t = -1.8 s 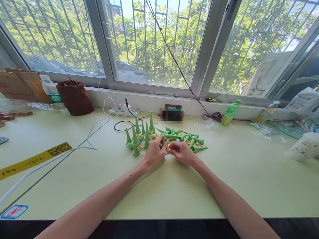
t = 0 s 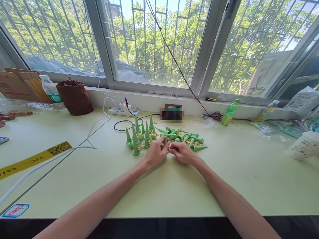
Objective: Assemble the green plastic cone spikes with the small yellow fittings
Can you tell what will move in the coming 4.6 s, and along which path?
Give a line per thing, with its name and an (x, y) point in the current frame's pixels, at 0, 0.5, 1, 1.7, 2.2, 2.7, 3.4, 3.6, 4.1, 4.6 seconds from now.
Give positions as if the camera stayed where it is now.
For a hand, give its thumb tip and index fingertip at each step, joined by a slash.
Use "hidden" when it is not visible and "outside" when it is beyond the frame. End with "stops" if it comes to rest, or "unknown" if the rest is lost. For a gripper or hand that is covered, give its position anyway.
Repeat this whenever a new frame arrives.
right hand: (170, 150)/(174, 155) (170, 150)/(174, 155) (169, 146)/(175, 153) (170, 148)/(173, 153) (169, 150)/(170, 149) (169, 149)/(171, 152) (169, 151)/(173, 156) (167, 151)/(172, 155) (167, 151)/(168, 150) (168, 151)/(168, 151)

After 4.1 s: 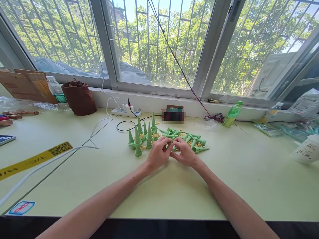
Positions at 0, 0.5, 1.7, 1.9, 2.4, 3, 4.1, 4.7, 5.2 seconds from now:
green plastic cone spike: (171, 142) (171, 142) (179, 138) (178, 138) (171, 136) (160, 129) stops
left hand: (174, 143)/(172, 149) (173, 144)/(172, 148) (180, 156)/(171, 163) (180, 158)/(172, 164) (180, 160)/(174, 168) (180, 162)/(174, 169) (180, 162)/(173, 169) (180, 162)/(173, 169) (175, 148)/(177, 148)
right hand: (169, 152)/(170, 151) (170, 152)/(170, 152) (178, 139)/(178, 140) (177, 138)/(177, 141) (170, 135)/(173, 141) (162, 125)/(163, 129) (170, 135)/(166, 135) (169, 136)/(166, 138) (177, 135)/(175, 140)

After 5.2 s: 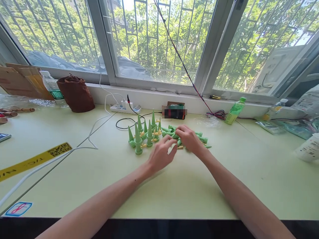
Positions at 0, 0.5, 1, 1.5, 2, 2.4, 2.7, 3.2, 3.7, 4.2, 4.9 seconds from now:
green plastic cone spike: hidden (176, 142) (170, 135) (168, 133) (167, 132) (169, 133) (170, 133) (171, 134) (171, 134) (170, 134) (172, 137)
left hand: (177, 146)/(179, 146) (179, 149)/(178, 146) (172, 141)/(172, 139) (172, 140)/(170, 137) (171, 139)/(169, 136) (173, 141)/(170, 137) (173, 141)/(172, 137) (175, 143)/(172, 138) (176, 142)/(173, 140) (175, 142)/(174, 141) (176, 145)/(177, 141)
right hand: (179, 133)/(176, 138) (186, 134)/(180, 136) (180, 136)/(177, 135) (169, 146)/(168, 144) (169, 146)/(166, 144) (169, 146)/(167, 146) (170, 145)/(169, 147) (172, 143)/(169, 147) (179, 135)/(173, 134) (175, 139)/(172, 138) (176, 141)/(171, 136)

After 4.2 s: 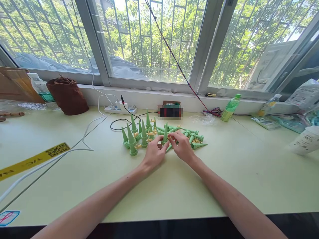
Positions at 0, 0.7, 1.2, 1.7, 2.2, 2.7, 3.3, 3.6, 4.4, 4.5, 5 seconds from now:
right hand: (170, 138)/(167, 138) (171, 141)/(167, 136) (171, 137)/(173, 141) (171, 140)/(169, 143) (172, 138)/(171, 141) (171, 138)/(172, 144) (170, 138)/(177, 147) (171, 137)/(177, 146) (171, 140)/(169, 138) (171, 139)/(170, 140) (170, 139)/(174, 146)

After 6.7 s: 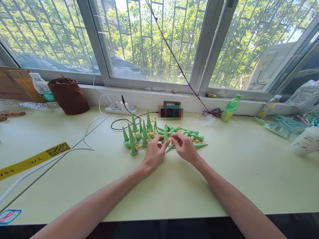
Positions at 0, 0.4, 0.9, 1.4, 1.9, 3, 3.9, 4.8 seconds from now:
green plastic cone spike: (165, 135) (166, 136) (168, 136) (168, 136) (168, 135) (168, 135) (170, 141) (171, 136)
small yellow fitting: (170, 139) (170, 140) (171, 141) (172, 139) (172, 139) (172, 139) (173, 139) (175, 135)
right hand: (172, 138)/(171, 140) (171, 141)/(171, 143) (172, 140)/(174, 145) (173, 138)/(178, 146) (173, 136)/(178, 146) (172, 137)/(176, 145) (174, 138)/(178, 145) (176, 132)/(181, 142)

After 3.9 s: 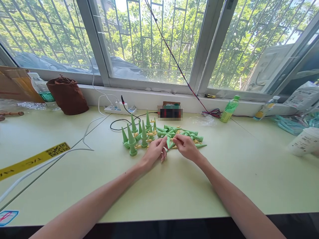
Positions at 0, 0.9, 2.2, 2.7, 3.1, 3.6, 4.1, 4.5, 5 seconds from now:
green plastic cone spike: (169, 141) (170, 136) (169, 138) (168, 139) (167, 145) (167, 147) (166, 147) (164, 148) (163, 149)
small yellow fitting: (172, 139) (175, 136) (173, 139) (172, 139) (171, 140) (171, 142) (170, 142) (169, 143) (168, 144)
left hand: (168, 137)/(168, 147) (167, 137)/(167, 143) (172, 143)/(174, 139) (167, 136)/(167, 141) (169, 139)/(169, 141) (170, 141)/(169, 137) (168, 137)/(169, 135) (169, 137)/(167, 140) (167, 137)/(168, 139)
right hand: (174, 139)/(177, 145) (175, 133)/(180, 142) (173, 137)/(179, 145) (174, 138)/(178, 145) (172, 140)/(175, 147) (171, 138)/(177, 146) (170, 139)/(176, 147) (169, 144)/(173, 150) (167, 144)/(172, 151)

